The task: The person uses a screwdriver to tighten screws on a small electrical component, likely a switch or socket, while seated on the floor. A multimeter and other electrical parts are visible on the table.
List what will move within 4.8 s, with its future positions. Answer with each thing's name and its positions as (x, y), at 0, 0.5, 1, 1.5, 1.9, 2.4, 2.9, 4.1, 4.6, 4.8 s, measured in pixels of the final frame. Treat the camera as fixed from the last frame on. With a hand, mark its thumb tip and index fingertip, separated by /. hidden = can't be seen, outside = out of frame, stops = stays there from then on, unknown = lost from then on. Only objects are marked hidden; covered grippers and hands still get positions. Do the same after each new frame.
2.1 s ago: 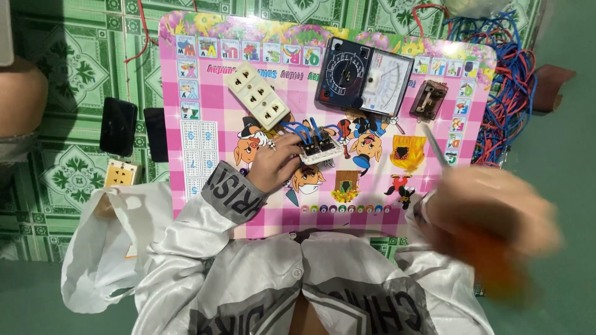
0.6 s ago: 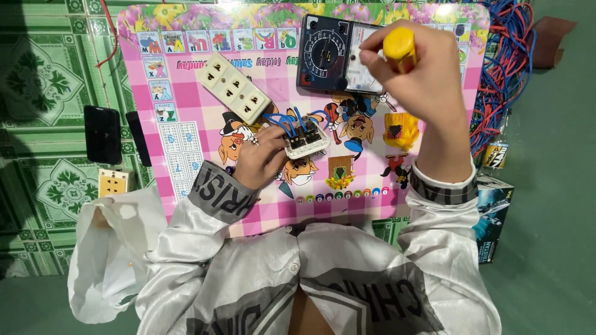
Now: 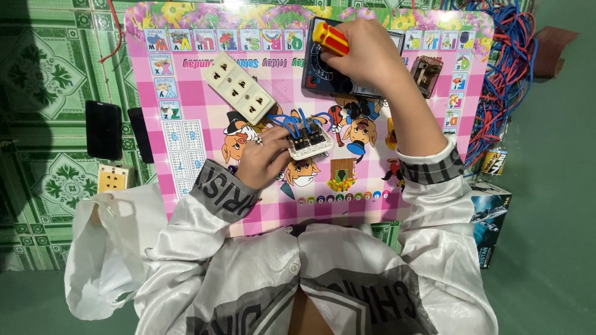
red and yellow screwdriver: (330, 39) (322, 113) (357, 106) (444, 110) (448, 192) (421, 168) (402, 189) (335, 206) (357, 194) (353, 196)
short blue wire piece: (320, 115) (304, 120) (330, 95) (394, 143) hidden hidden hidden hidden hidden hidden
right hand: (324, 55)/(340, 57) (316, 132)/(321, 119) (341, 120)/(342, 116) (427, 123)/(433, 103) (506, 222)/(577, 217) (473, 188)/(525, 191) (489, 253)/(475, 212) (355, 232)/(395, 239) (374, 222)/(426, 243) (365, 208)/(430, 239)

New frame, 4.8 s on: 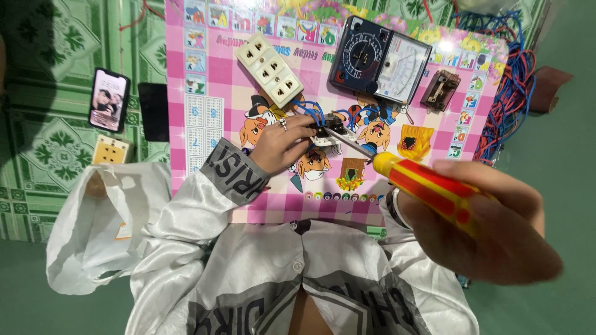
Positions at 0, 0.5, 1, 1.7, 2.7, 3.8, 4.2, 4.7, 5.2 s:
red and yellow screwdriver: (400, 173) (410, 200) (394, 193) (481, 201) (460, 180) (433, 167) (431, 166) (430, 166) (425, 168)
left hand: (306, 138)/(311, 133) (304, 142)/(310, 133) (306, 139)/(308, 128) (307, 147)/(304, 134) (319, 124)/(334, 118) (315, 124)/(336, 119) stops
right hand: (405, 189)/(483, 211) (430, 200)/(463, 190) (419, 200)/(434, 187) (562, 227)/outside (497, 188)/(514, 199) (425, 178)/(479, 175) (423, 179)/(479, 176) (417, 179)/(503, 194) (412, 184)/(447, 168)

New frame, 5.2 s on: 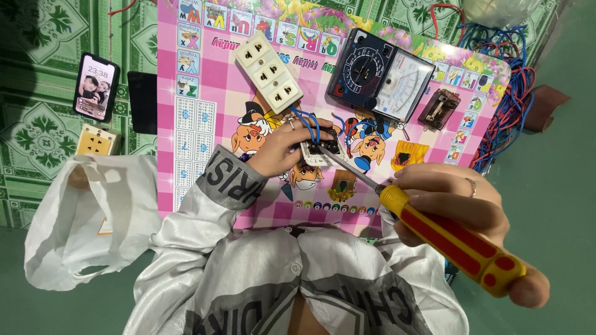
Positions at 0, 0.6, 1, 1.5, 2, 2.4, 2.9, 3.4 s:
red and yellow screwdriver: (413, 214) (415, 211) (400, 234) (413, 223) (401, 230) (401, 233) (408, 227) (399, 229)
left hand: (308, 141)/(331, 138) (305, 140)/(330, 137) (302, 141)/(331, 136) (297, 142)/(330, 136) stops
right hand: (399, 226)/(434, 220) (418, 255)/(487, 267) (400, 294)/(463, 281) (415, 284)/(468, 263) (425, 287)/(464, 277) (402, 279)/(465, 293) (429, 266)/(442, 294) (414, 276)/(440, 288)

